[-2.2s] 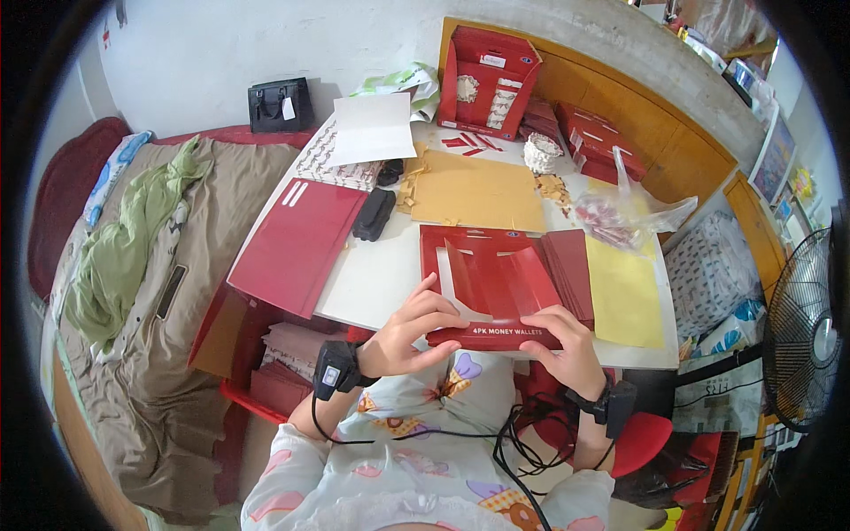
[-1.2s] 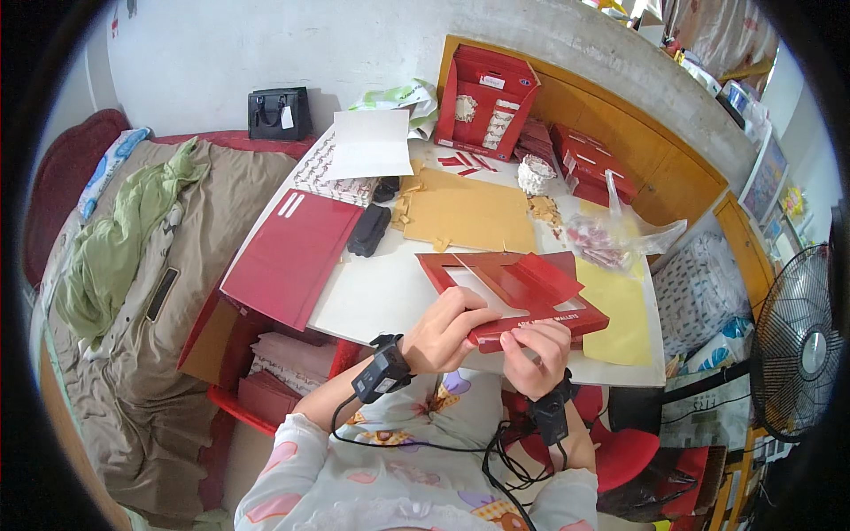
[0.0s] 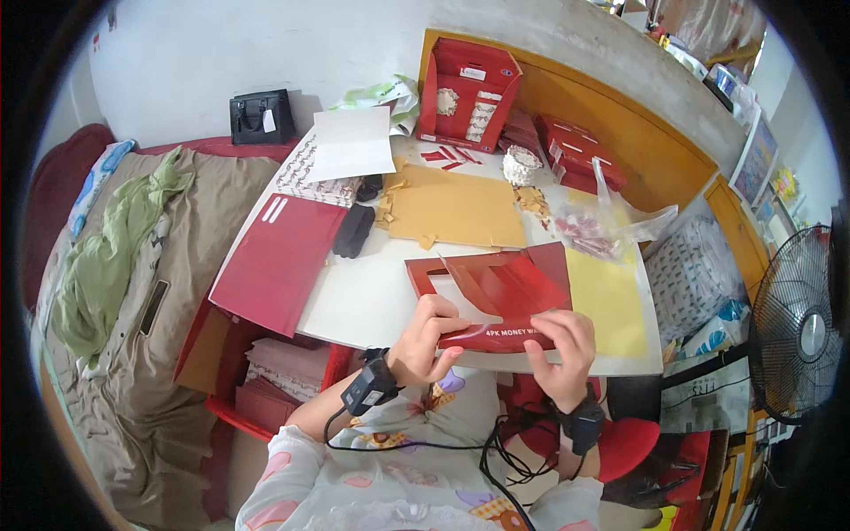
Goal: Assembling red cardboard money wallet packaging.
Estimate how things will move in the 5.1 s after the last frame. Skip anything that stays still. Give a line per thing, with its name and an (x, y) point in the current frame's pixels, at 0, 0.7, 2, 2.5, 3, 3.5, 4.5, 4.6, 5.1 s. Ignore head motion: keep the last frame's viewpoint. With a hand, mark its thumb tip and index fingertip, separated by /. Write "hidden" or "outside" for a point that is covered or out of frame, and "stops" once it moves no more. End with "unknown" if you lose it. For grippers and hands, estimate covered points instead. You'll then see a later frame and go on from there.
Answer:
left hand: (463, 348)/(463, 320) (462, 358)/(457, 332) (466, 368)/(462, 341) (468, 366)/(464, 340) (438, 345)/(435, 320) (419, 349)/(421, 324) (409, 342)/(413, 320) (408, 344)/(412, 322) (415, 351)/(415, 327)
right hand: (524, 340)/(534, 324) (518, 354)/(535, 330) (506, 358)/(503, 333) (503, 355)/(503, 338) (549, 343)/(556, 322) (545, 342)/(537, 320) (551, 328)/(544, 317) (551, 327)/(541, 319) (550, 325)/(549, 325)

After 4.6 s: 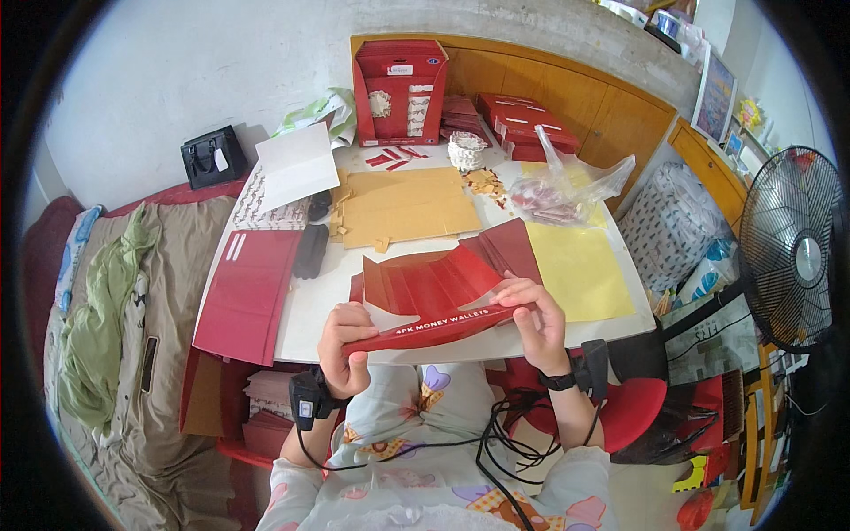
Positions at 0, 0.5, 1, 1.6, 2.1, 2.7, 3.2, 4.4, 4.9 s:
red cardboard money wallet package: (433, 295) (429, 293) (434, 307) (423, 307) (414, 307) (421, 286) (408, 263) (415, 277) (413, 276)
left hand: (365, 354)/(370, 332) (374, 360)/(373, 336) (382, 367)/(378, 340) (379, 368)/(376, 345) (408, 384)/(397, 355) (348, 299)/(353, 281) (326, 234)/(335, 226) (360, 277)/(338, 233) (360, 286)/(351, 251)
right hand: (513, 309)/(503, 303) (512, 307)/(512, 308) (495, 338)/(491, 324) (489, 342)/(483, 330) (471, 356)/(467, 342) (498, 300)/(498, 269) (504, 227)/(506, 211) (524, 240)/(518, 225) (477, 262)/(475, 255)

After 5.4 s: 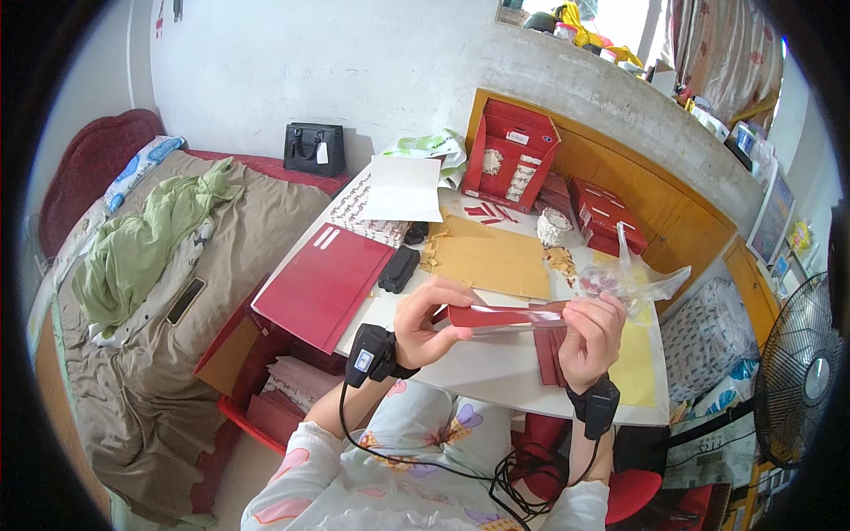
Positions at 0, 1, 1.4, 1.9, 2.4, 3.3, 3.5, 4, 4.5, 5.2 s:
left hand: (473, 339)/(464, 299) (434, 286)/(439, 268) (435, 276)/(441, 264) (437, 272)/(442, 266) (431, 274)/(439, 265) (436, 268)/(442, 266) (438, 269)/(443, 269) (437, 268)/(441, 265) (460, 276)/(448, 267) (482, 295)/(447, 271)
right hand: (570, 314)/(567, 312) (601, 318)/(582, 305) (589, 314)/(581, 303) (594, 312)/(585, 305) (593, 317)/(584, 306) (592, 318)/(584, 304) (593, 317)/(585, 304) (592, 314)/(584, 302) (587, 312)/(583, 301) (563, 312)/(588, 313)

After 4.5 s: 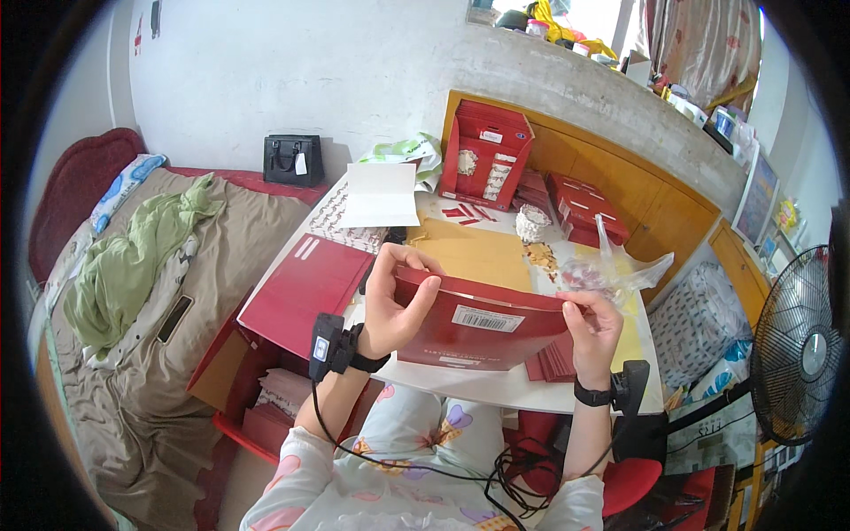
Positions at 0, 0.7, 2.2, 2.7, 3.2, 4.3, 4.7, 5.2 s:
left hand: (433, 278)/(420, 269) (455, 295)/(419, 274) (442, 279)/(423, 275) (434, 280)/(416, 276) (433, 286)/(413, 276) (428, 274)/(416, 271) (426, 291)/(421, 278) (417, 277)/(416, 263)
right hand: (565, 305)/(560, 294) (540, 307)/(565, 307) (513, 301)/(518, 293) (551, 300)/(551, 296) (549, 298)/(548, 297) (554, 314)/(549, 293) (557, 317)/(552, 298) (550, 316)/(561, 301)

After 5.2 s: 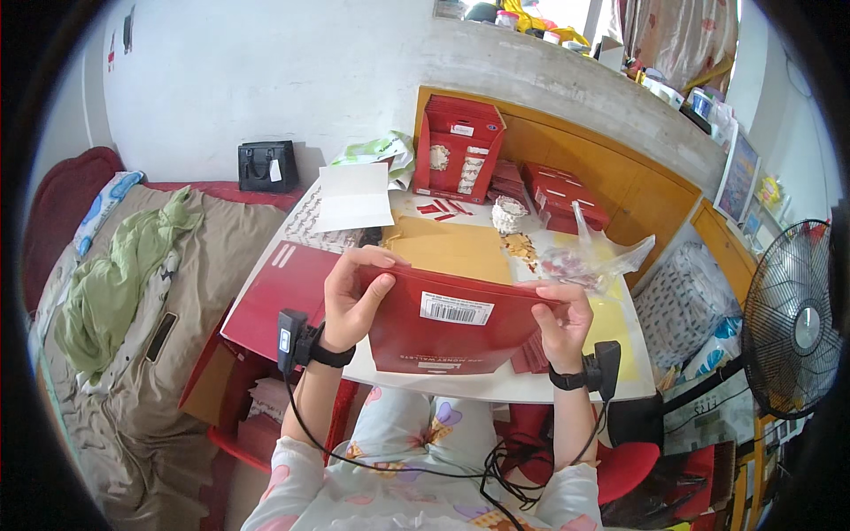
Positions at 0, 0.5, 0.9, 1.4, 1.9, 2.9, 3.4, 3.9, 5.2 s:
red cardboard money wallet package: (449, 323) (450, 323) (451, 312) (461, 327) (442, 338) (440, 332) (437, 336) (441, 347) (444, 355)
left hand: (390, 278)/(388, 264) (398, 275)/(393, 271) (405, 288)/(398, 276) (408, 346)/(401, 346) (416, 405)/(413, 392) (425, 401)/(438, 388) (405, 399)/(424, 385) (387, 411)/(406, 392) (430, 301)/(430, 278)
right hand: (530, 309)/(540, 294) (532, 297)/(538, 291) (522, 300)/(529, 293) (518, 348)/(516, 348) (481, 398)/(479, 388) (456, 399)/(452, 392) (486, 395)/(482, 387) (496, 410)/(489, 402) (479, 417)/(476, 402)

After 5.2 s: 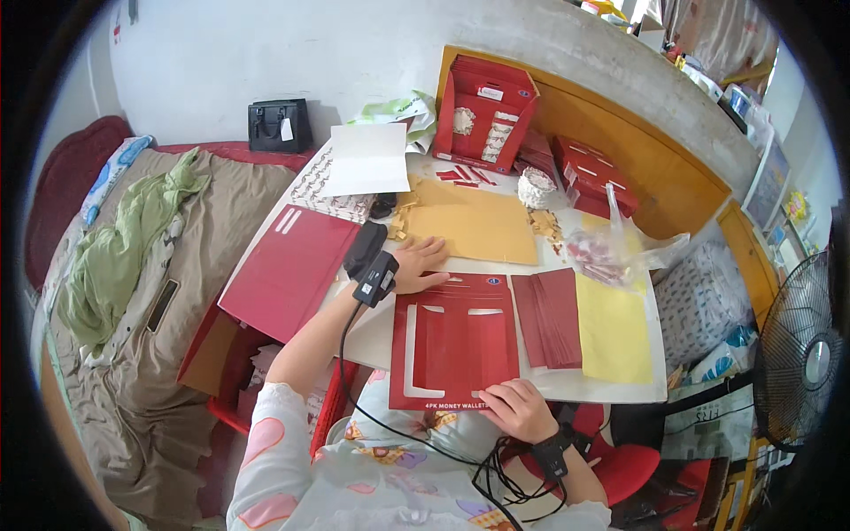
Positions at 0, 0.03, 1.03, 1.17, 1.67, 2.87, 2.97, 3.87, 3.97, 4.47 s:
red cardboard money wallet package: (454, 340) (453, 340) (449, 319) (455, 319) (453, 317) stops
yellow sticker sheet: (614, 329) (614, 329) (614, 329) (614, 329) (611, 330) (582, 342) (581, 342) (571, 341) stops
left hand: (443, 277)/(444, 251) (443, 275)/(444, 250) (459, 381)/(478, 338) (463, 406)/(485, 353) (458, 392)/(487, 352) (540, 370)/(553, 357) (544, 369)/(556, 354) (552, 371)/(557, 362) stops
right hand: (486, 409)/(484, 393) (486, 409)/(484, 393) (491, 390)/(492, 374) (522, 389)/(528, 379) (587, 373)/(591, 364) (558, 392)/(568, 378) (557, 392)/(568, 376) (558, 383)/(569, 369) (560, 382)/(569, 371) (565, 378)/(572, 371)

